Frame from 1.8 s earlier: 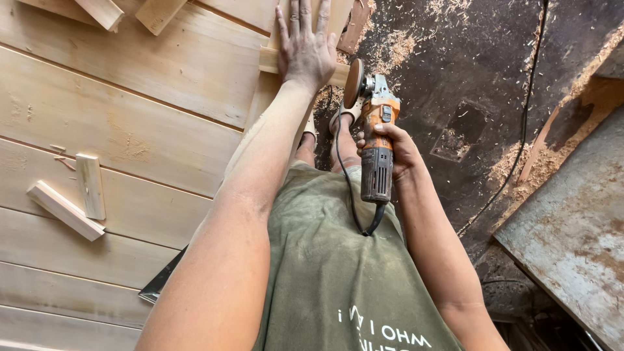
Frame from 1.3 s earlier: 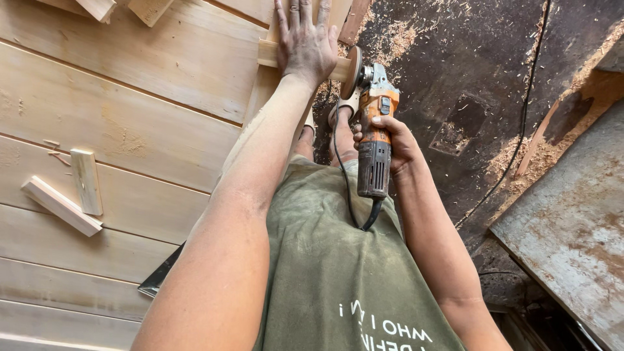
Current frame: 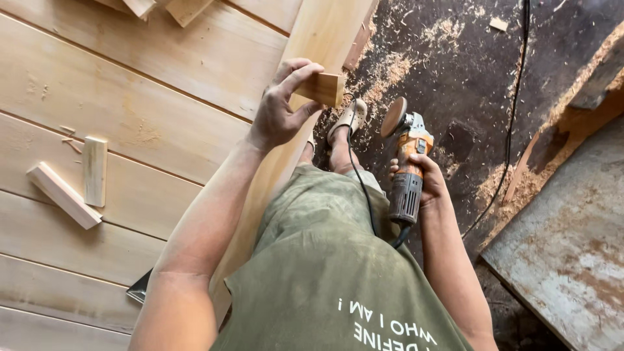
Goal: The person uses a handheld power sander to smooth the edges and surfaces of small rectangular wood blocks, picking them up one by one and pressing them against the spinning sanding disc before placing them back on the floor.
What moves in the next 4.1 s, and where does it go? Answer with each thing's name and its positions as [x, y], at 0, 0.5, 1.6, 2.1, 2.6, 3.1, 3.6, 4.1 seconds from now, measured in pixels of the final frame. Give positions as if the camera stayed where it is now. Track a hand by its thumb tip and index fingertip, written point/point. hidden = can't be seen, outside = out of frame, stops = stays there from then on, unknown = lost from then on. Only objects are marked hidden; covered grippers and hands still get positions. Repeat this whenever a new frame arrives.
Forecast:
orange and gray power sander: [409, 164] [408, 159] [411, 162] [408, 160] [407, 158] [398, 151] [390, 148] [389, 147]
yellowish wood block: [318, 88] [298, 106] [331, 84] [314, 67] [323, 66] [328, 75] [330, 77] [327, 81]
left hand: [324, 106]/[319, 71] [309, 122]/[301, 90] [340, 103]/[331, 71] [326, 60]/[300, 57] [317, 92]/[337, 69] [335, 91]/[339, 67] [345, 40]/[327, 9] [345, 46]/[333, 13]
right hand: [412, 157]/[397, 155] [410, 151]/[397, 144] [414, 154]/[398, 150] [411, 152]/[397, 146] [410, 149]/[396, 146] [400, 142]/[384, 137] [393, 139]/[378, 136] [389, 137]/[375, 135]

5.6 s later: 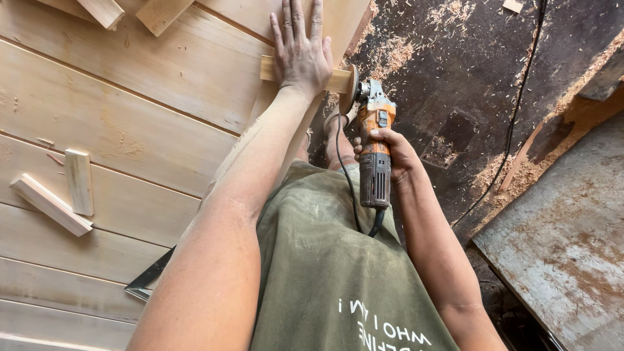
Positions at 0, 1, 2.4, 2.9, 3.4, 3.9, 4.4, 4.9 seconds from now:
orange and gray power sander: [375, 142] [392, 158] [382, 154] [382, 161] [379, 155] [371, 148] stops
yellowish wood block: [305, 75] [296, 71] [22, 215] stops
pale cream wood block: [164, 14] [164, 14] [164, 14] outside [292, 84] [298, 85] stops
left hand: [328, 36]/outside [313, 97]/[316, 55] [119, 89]/[81, 62] [196, 20]/outside [280, 97]/[287, 53] [329, 38]/[318, 2] stops
right hand: [374, 134]/[363, 127] [392, 148]/[380, 143] [384, 145]/[370, 139] [383, 151]/[371, 148] [381, 146]/[366, 142] [373, 139]/[359, 136] [370, 138]/[356, 136] [368, 137]/[357, 133]

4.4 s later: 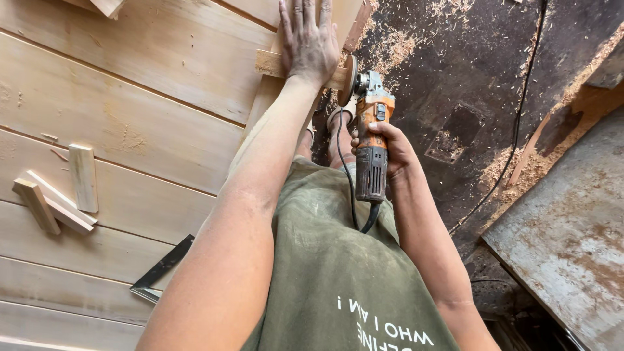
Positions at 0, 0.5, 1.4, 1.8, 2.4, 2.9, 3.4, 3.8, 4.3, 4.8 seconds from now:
orange and gray power sander: [372, 136] [372, 134] [371, 134] [371, 134] [395, 152] [392, 150] [391, 147] [396, 150] [392, 152] [380, 139]
pale cream wood block: [300, 71] [299, 70] [296, 68] [296, 68] [306, 71] [217, 89] [47, 199] stops
pinkish wood block: [109, 7] [109, 7] [109, 7] [109, 7] [109, 7] [109, 7] [109, 7] outside [277, 85] [310, 79]
left hand: [333, 23]/outside [332, 22]/outside [332, 25]/outside [332, 19]/outside [288, 81]/[296, 70] [204, 102]/[210, 95] [61, 140]/[21, 141] outside [250, 94]/[253, 61] [315, 42]/outside
right hand: [373, 125]/[360, 125] [371, 125]/[361, 122] [369, 125]/[359, 121] [368, 124]/[362, 122] [398, 140]/[386, 138] [395, 140]/[381, 136] [392, 137]/[380, 132] [397, 143]/[387, 136] [393, 142]/[381, 139] [380, 130]/[366, 127]

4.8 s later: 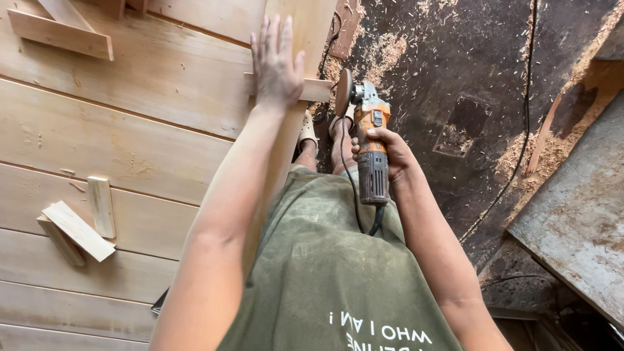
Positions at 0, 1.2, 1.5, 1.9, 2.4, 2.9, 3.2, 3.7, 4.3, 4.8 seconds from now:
pinkish wood block: [288, 88] [290, 81] [290, 82] [291, 82] [291, 80] [294, 81] [294, 80] [296, 78] stops
left hand: [300, 54]/[287, 16] [318, 41]/[303, 4] [317, 41]/[303, 4] [319, 42]/[304, 1] [319, 41]/outside [319, 42]/[305, 0] [319, 42]/outside [322, 41]/outside stops

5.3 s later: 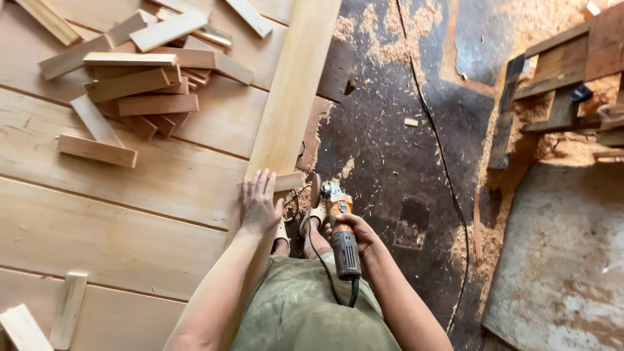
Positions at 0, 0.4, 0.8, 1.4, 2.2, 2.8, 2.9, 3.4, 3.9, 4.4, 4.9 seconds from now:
pinkish wood block: [273, 184] [244, 191] [172, 226] [60, 322] stops
pinkish wood block: [97, 151] [97, 151] [97, 151] [97, 151] [272, 181] [272, 182] [274, 183] [272, 182] stops
left hand: [282, 198]/[273, 172] [241, 206]/[227, 185] [173, 244]/[149, 234] [111, 188]/[83, 164] [272, 175]/[277, 172] [287, 153]/[275, 129] [290, 158]/[279, 132] stops

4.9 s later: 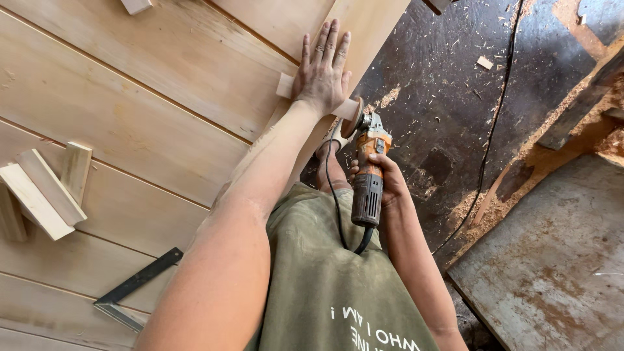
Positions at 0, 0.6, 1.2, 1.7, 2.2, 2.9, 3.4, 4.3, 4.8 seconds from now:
orange and gray power sander: [371, 167] [370, 166] [372, 166] [385, 176] [380, 183] [390, 194] [378, 179] [371, 173] [371, 172]
pinkish wood block: [317, 98] [316, 98] [315, 99] [319, 98] [26, 170] [27, 177] stops
pale pink wood block: [137, 6] [137, 6] [137, 6] [137, 6] [137, 6] outside [318, 110] [325, 104] [323, 103]
left hand: [349, 72]/[347, 31] [349, 73]/[348, 32] [348, 74]/[349, 33] [324, 96]/[328, 61] [60, 172]/[12, 152] outside [277, 106]/[304, 77] [349, 67]/[344, 27] [350, 68]/[345, 28]
right hand: [371, 157]/[358, 154] [371, 156]/[359, 152] [373, 155]/[361, 149] [387, 165]/[374, 159] [384, 174]/[370, 171] [393, 183]/[380, 178] [380, 169]/[370, 166] [372, 164]/[358, 159] [372, 162]/[360, 157]

